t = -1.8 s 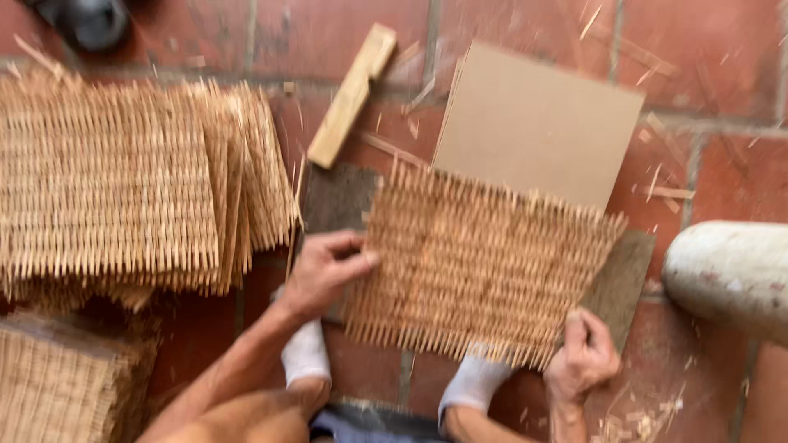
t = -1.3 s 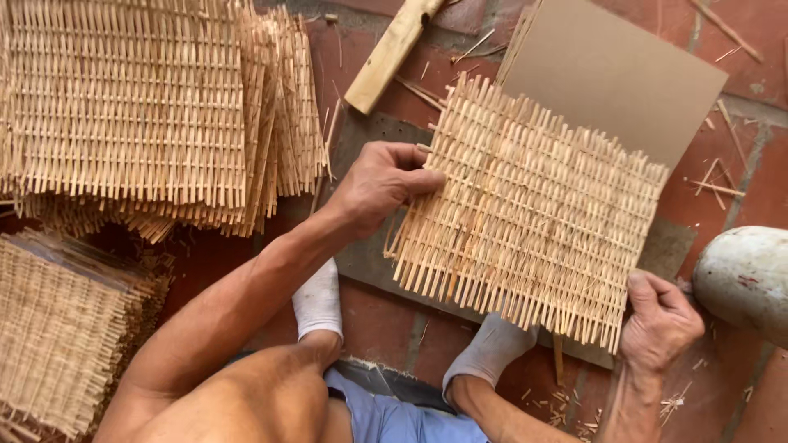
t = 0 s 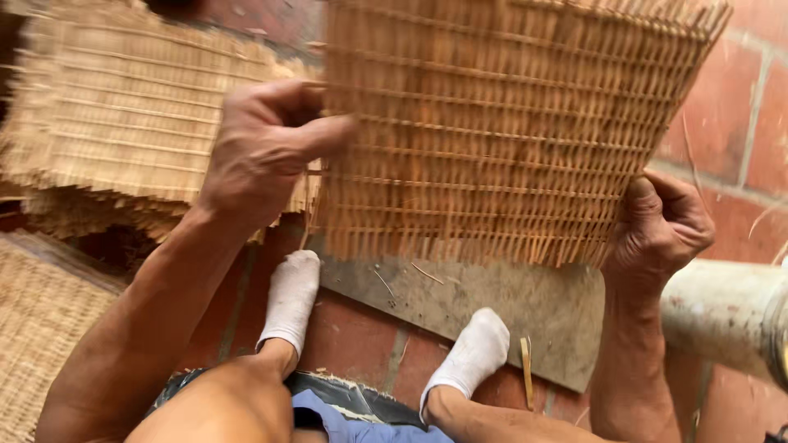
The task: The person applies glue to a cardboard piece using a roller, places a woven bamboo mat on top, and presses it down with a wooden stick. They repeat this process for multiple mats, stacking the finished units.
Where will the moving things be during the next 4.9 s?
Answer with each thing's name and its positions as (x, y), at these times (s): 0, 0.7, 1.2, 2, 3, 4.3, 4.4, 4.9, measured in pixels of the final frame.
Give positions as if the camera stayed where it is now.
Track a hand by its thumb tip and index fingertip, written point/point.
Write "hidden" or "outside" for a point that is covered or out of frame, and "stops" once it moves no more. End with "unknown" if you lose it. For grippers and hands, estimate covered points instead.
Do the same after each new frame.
woven bamboo mat with cardboard backing: (492, 123) outside (19, 362) (24, 313) (32, 307) (28, 308) (33, 307) (10, 314)
left hand: (345, 125)/(350, 114) outside outside outside outside outside outside/(16, 343) (24, 284)/outside
right hand: (641, 182)/(640, 180) outside (49, 290)/(45, 282) (55, 233)/(64, 228) (72, 235)/(88, 223) (74, 238)/(63, 239) (70, 239)/(60, 236) (54, 243)/(40, 235)

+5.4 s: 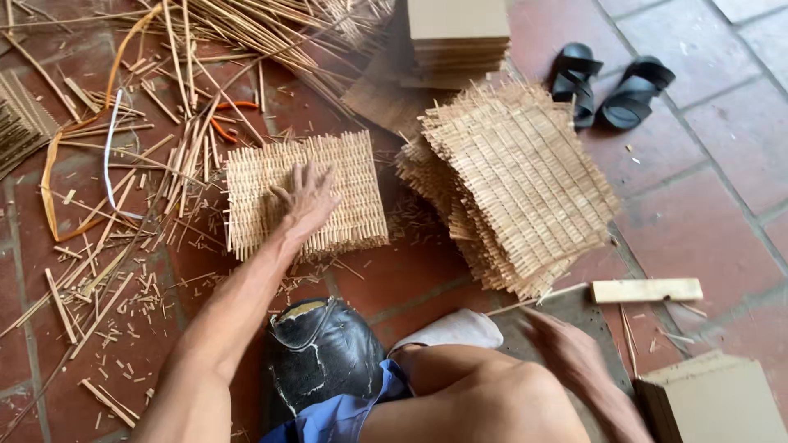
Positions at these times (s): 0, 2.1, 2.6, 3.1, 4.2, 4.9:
woven bamboo mat: (523, 178) (523, 178) (523, 178) (518, 188) (526, 288) outside
left hand: (347, 197)/(334, 157) (476, 381)/(477, 376) (488, 183)/(471, 148) (474, 133)/(469, 124) (480, 256)/(481, 247) (497, 416)/(521, 385)

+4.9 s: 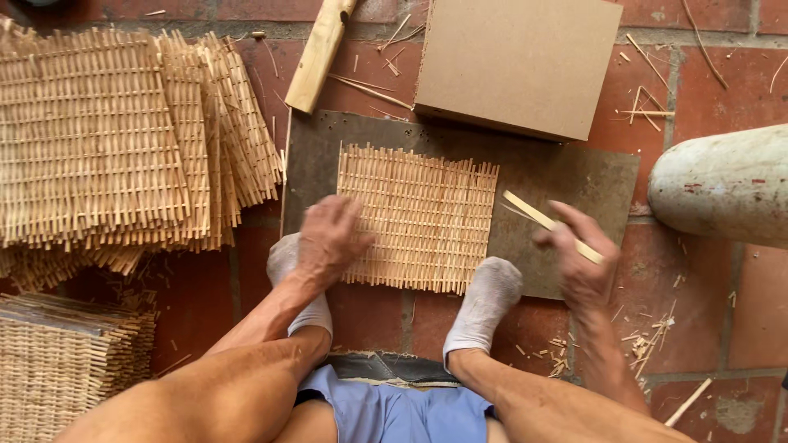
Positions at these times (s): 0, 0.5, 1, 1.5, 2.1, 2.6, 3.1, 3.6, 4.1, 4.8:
small flat bamboo stick tool: (553, 226) (485, 180) (477, 175) (448, 168) (419, 169) (392, 152) (371, 148) (432, 160) (429, 163) (414, 159)
left hand: (379, 241)/(363, 200) (416, 287)/(428, 239) (417, 284)/(430, 237) (420, 283)/(433, 235) (424, 282)/(435, 226) (421, 264)/(417, 205) (422, 263)/(418, 203) (425, 260)/(419, 206) stops
right hand: (559, 227)/(553, 216) (484, 193)/(482, 184) (478, 186)/(474, 179) (459, 176)/(453, 172) (435, 172)/(429, 174) (412, 162)/(408, 160) (393, 160)/(389, 155) (449, 164)/(447, 160) (438, 173)/(434, 170) (424, 168)/(420, 164)

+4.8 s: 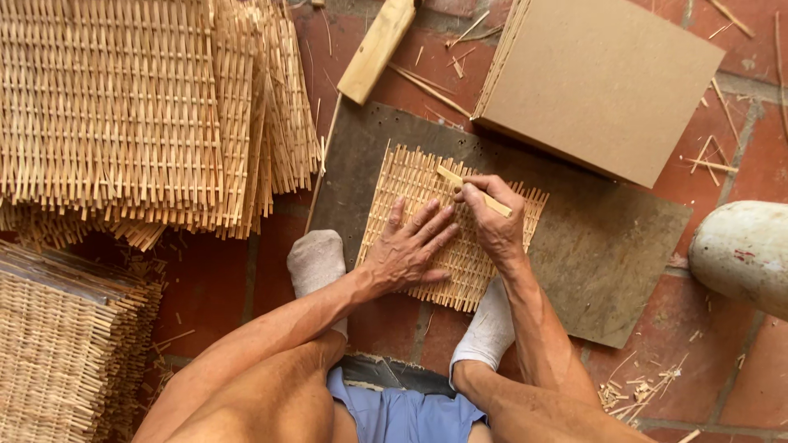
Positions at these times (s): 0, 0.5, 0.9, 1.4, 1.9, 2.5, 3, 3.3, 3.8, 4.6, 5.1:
small flat bamboo stick tool: (474, 191) (474, 190) (469, 195) (494, 195) (537, 200) (513, 211) (500, 210) (570, 236) (578, 252) (489, 327) (493, 322)
left hand: (449, 276)/(455, 223) (448, 266)/(444, 206) (447, 257)/(434, 193) (451, 259)/(442, 195) (446, 256)/(441, 197) (446, 254)/(454, 212) (451, 258)/(452, 209) (451, 262)/(452, 213) (434, 287)/(444, 237) (435, 253)/(456, 224) (434, 250)/(456, 223)
right hand: (468, 187)/(463, 181) (470, 187)/(466, 181) (469, 186)/(463, 183) (489, 186)/(486, 187) (526, 191)/(519, 193) (509, 203)/(503, 205) (505, 198)/(497, 201) (572, 228)/(565, 219) (576, 246)/(568, 233) (475, 324)/(474, 320) (481, 314)/(478, 318)

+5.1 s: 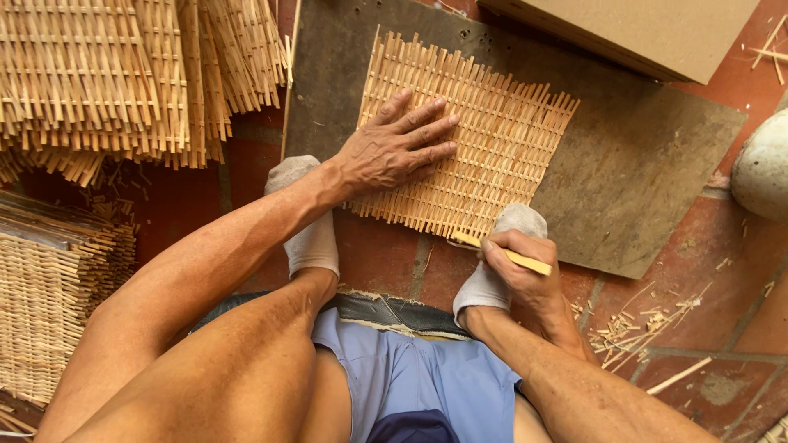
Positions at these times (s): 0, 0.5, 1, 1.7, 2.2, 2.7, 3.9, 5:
small flat bamboo stick tool: (501, 252) (468, 236) (449, 225) (436, 219) (412, 206) (411, 198) (459, 224) (519, 236)
left hand: (434, 175)/(460, 142) (424, 156)/(447, 117) (429, 153)/(450, 116) (429, 153)/(451, 117) (426, 149)/(448, 112) (428, 148)/(450, 111) (440, 178)/(466, 144) (445, 166)/(474, 143)
right hand: (487, 244)/(484, 248) (455, 232)/(453, 232) (430, 218)/(430, 218) (420, 215)/(418, 214) (400, 205)/(401, 204) (398, 197)/(397, 199) (445, 219)/(443, 219) (493, 230)/(494, 221)

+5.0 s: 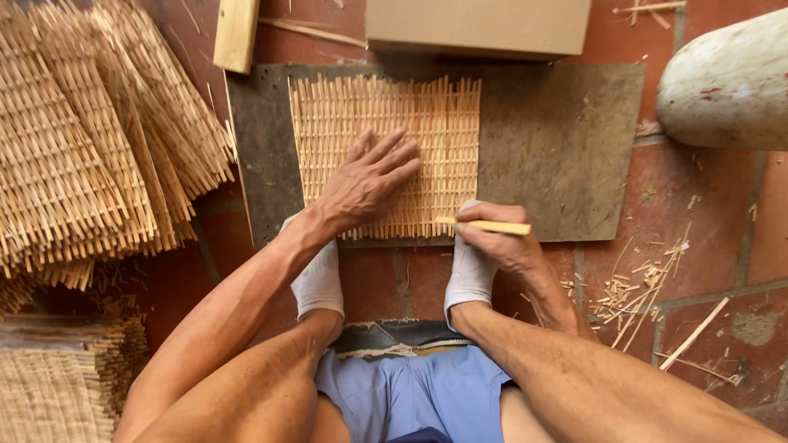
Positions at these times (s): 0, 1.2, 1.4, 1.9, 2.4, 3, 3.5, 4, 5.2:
small flat bamboo stick tool: (483, 225) (479, 225) (487, 222) (500, 232) (506, 233) (496, 204) (537, 198) (534, 208) (534, 208)
left hand: (403, 182)/(421, 154) (448, 186)/(458, 150) (448, 188)/(457, 149) (452, 195)/(460, 157) (447, 196)/(456, 161) (378, 168)/(372, 123) (414, 223)/(407, 169) (427, 226)/(416, 164) (431, 205)/(438, 155)
right hand: (458, 226)/(457, 218) (457, 220)/(454, 220) (469, 214)/(465, 214) (481, 228)/(479, 228) (489, 227)/(487, 225) (478, 195)/(476, 205) (522, 197)/(541, 214) (691, 223)/(710, 229) outside

